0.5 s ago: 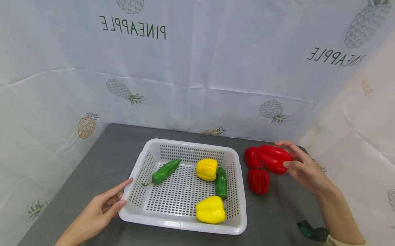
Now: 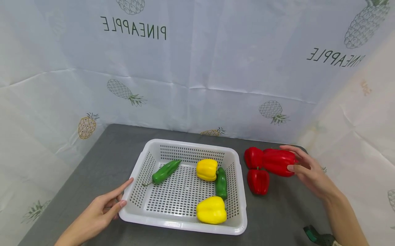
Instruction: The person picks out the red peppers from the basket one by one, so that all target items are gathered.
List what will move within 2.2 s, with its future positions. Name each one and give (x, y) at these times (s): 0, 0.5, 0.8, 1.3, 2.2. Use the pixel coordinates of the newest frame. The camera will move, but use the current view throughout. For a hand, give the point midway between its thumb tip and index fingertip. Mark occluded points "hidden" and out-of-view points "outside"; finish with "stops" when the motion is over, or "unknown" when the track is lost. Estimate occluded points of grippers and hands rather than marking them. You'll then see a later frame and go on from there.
red bell pepper: (280, 163) (286, 164) (289, 164) (293, 167) (285, 179)
right hand: (288, 158) (295, 158) (300, 157) (301, 158) (283, 180)

